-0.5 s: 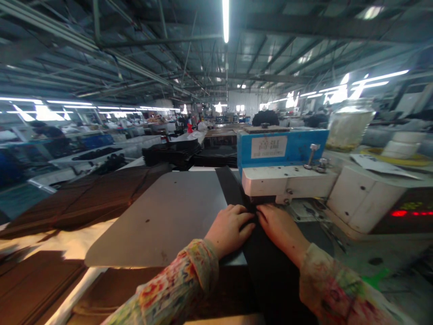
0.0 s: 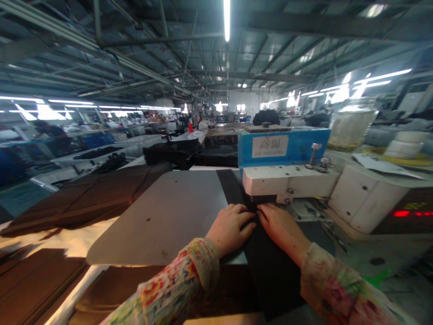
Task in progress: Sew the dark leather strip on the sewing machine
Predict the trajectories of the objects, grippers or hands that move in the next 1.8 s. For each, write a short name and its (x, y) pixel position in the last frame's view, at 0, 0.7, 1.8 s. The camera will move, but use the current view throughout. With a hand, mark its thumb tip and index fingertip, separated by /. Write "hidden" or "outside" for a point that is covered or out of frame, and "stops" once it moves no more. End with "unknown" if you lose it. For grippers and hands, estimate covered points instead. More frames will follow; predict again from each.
dark leather strip: (260, 239) (244, 204) (227, 183)
left hand: (256, 226)/(257, 218) (258, 229)/(258, 219) (242, 205)/(243, 201)

